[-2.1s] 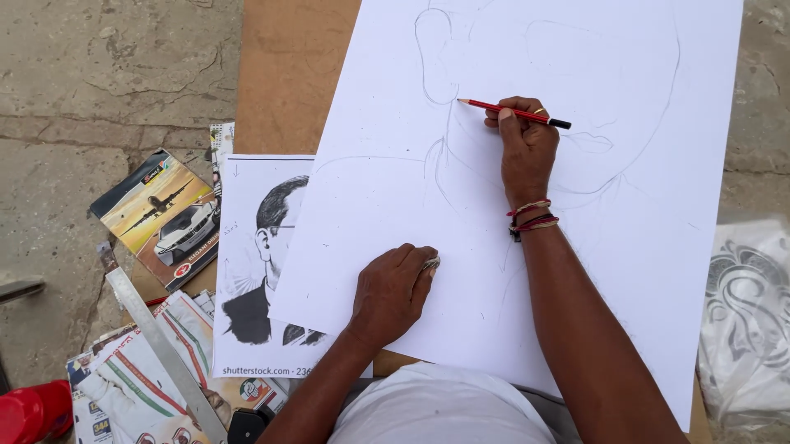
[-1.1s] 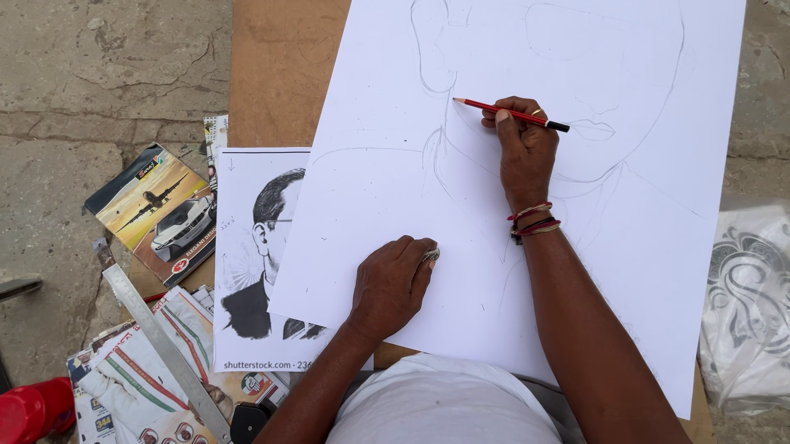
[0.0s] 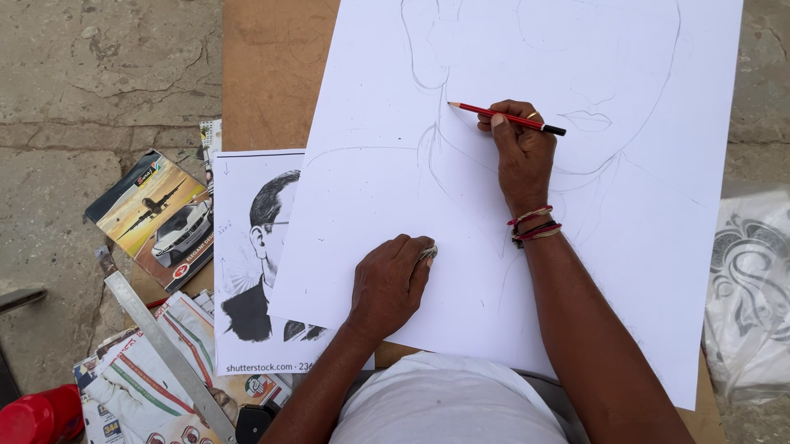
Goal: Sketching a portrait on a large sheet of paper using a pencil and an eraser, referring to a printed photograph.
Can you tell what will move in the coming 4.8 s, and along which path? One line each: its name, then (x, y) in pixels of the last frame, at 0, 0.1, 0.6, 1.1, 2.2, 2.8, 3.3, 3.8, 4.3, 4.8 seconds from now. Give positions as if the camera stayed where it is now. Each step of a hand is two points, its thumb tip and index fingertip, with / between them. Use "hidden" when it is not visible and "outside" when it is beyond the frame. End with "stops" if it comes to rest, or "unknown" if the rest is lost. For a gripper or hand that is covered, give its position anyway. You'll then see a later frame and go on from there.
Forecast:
red and black pencil: (507, 117) (510, 121) (577, 198) (564, 240) (500, 262) (504, 260) (507, 260) (553, 108) (508, 88) (522, 86)
smudged grey-white eraser: (428, 252) (428, 252) (425, 255) (425, 257) (397, 251) (428, 273) (425, 275) (427, 268) (429, 268) (435, 262)
left hand: (427, 257)/(429, 243) (427, 257)/(429, 243) (426, 260)/(427, 246) (423, 262)/(424, 248) (397, 257)/(398, 243) (426, 280)/(428, 268) (424, 283)/(422, 274) (427, 277)/(429, 268) (429, 272)/(430, 262) (435, 268)/(435, 257)
right hand: (499, 114)/(490, 111) (501, 118)/(492, 114) (569, 196)/(562, 188) (554, 239)/(549, 222) (486, 269)/(479, 249) (488, 264)/(483, 245) (489, 262)/(490, 244) (546, 101)/(535, 101) (499, 85)/(491, 80) (509, 80)/(504, 77)

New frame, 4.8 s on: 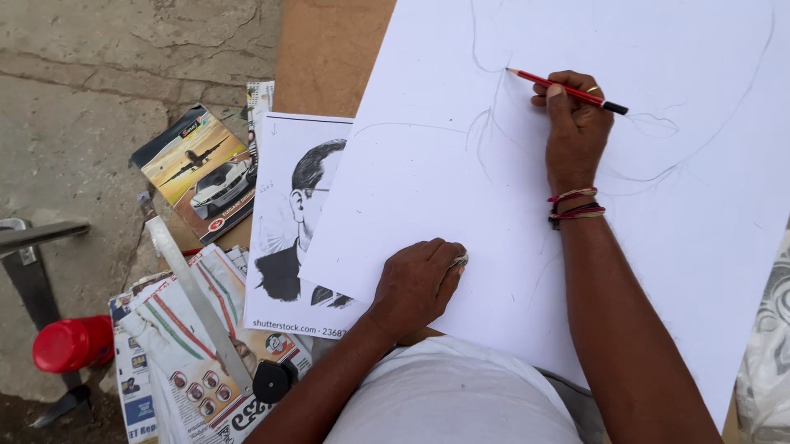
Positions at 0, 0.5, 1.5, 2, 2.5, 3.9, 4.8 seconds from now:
red and black pencil: (568, 90) (570, 90) (549, 101) (561, 98) (559, 98) (555, 96) (558, 136)
right hand: (555, 83)/(550, 80) (558, 87)/(554, 81) (537, 96)/(531, 91) (548, 91)/(541, 90) (546, 92)/(539, 90) (545, 89)/(538, 86) (550, 130)/(543, 125)

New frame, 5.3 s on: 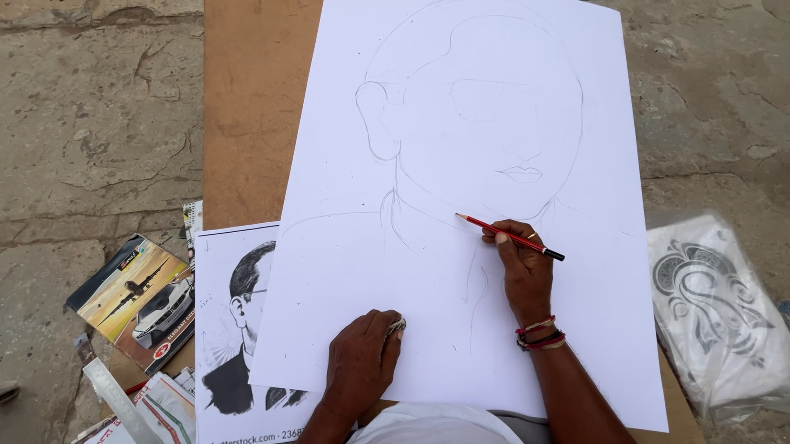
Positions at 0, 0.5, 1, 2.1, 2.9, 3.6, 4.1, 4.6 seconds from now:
red and black pencil: (510, 236) (486, 289) (487, 289) (483, 293) (490, 293) (690, 314) (690, 298) (506, 168)
smudged grey-white eraser: (396, 326) (399, 329) (401, 330) (398, 333) (400, 334) (310, 303) (320, 308) (331, 309)
large white sheet with portrait sketch: (463, 212) (463, 212) (463, 212) (463, 212) (463, 212) (479, 221) (475, 216) (469, 216)
left hand: (397, 331)/(396, 318) (399, 333)/(397, 322) (401, 337)/(400, 325) (399, 339)/(399, 328) (401, 341)/(400, 330) (316, 305)/(310, 294) (325, 311)/(322, 298) (335, 312)/(332, 302)
right hand: (499, 233)/(493, 227) (476, 289)/(468, 273) (475, 291)/(468, 274) (471, 294)/(464, 278) (479, 294)/(472, 277) (666, 305)/(676, 292) (661, 292)/(673, 276) (496, 163)/(489, 155)

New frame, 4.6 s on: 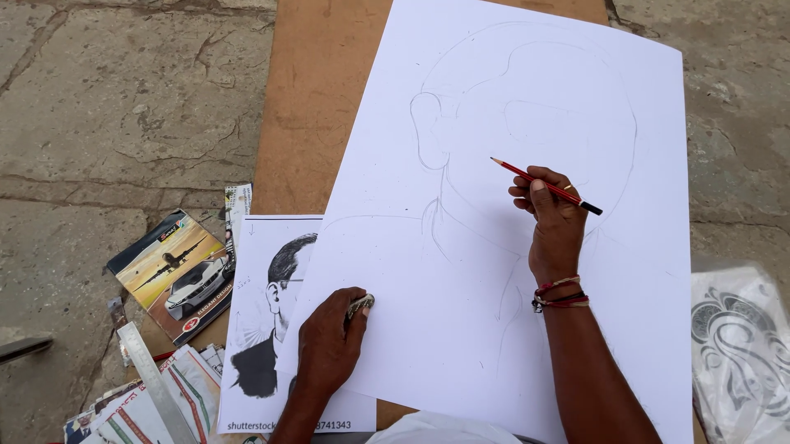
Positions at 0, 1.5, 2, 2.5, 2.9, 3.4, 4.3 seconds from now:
red and black pencil: (547, 185) (717, 306) (678, 212) (627, 91) (495, 193) (504, 192) (503, 205)
smudged grey-white eraser: (359, 303) (336, 240) (414, 256) (522, 300) (435, 221) (341, 104) (350, 115)
large white sheet with portrait sketch: (504, 228) (508, 225) (541, 156) (540, 137) (519, 154) stops
left hand: (364, 307)/(360, 297) (338, 244)/(331, 236) (418, 261)/(416, 251) (522, 307)/(525, 297) (435, 224)/(438, 213) (344, 109)/(340, 99) (348, 121)/(347, 109)
right hand: (538, 179)/(531, 171) (699, 311)/(710, 312) unknown

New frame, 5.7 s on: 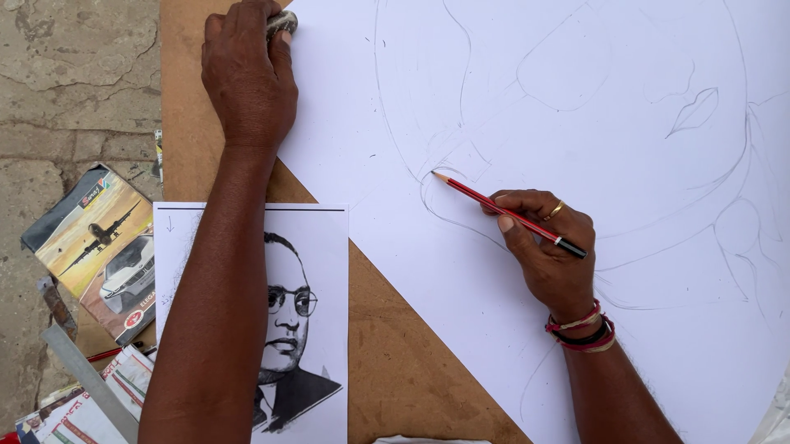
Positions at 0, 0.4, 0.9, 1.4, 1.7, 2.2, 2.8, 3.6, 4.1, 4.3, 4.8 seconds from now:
red and black pencil: (509, 213) (526, 199) (540, 185) (560, 170) (575, 157) (597, 145) (503, 204) (573, 141) (572, 119) stops
smudged grey-white eraser: (281, 23) (283, 25) (282, 24) (284, 24) (283, 24) (285, 24) (280, 22) (271, 20) stops
right hand: (505, 212)/(504, 200) (521, 200)/(518, 188) (537, 183)/(536, 171) (557, 167)/(554, 161) (574, 154)/(571, 148) (589, 143)/(587, 137) (496, 208)/(492, 195) (561, 142)/(560, 134) (566, 114)/(566, 110) stops

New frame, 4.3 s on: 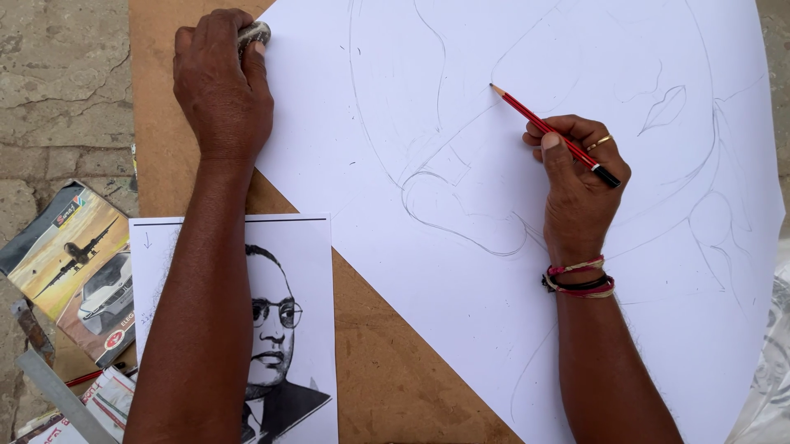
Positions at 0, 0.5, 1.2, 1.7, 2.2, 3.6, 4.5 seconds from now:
red and black pencil: (554, 134) (555, 138) (519, 169) (500, 194) (493, 209) (492, 210) (509, 186)
right hand: (547, 129)/(547, 123) (547, 132)/(547, 127) (515, 170)/(510, 166) (494, 195)/(492, 184) (485, 213)/(481, 202) (484, 213)/(480, 202) (502, 187)/(498, 175)

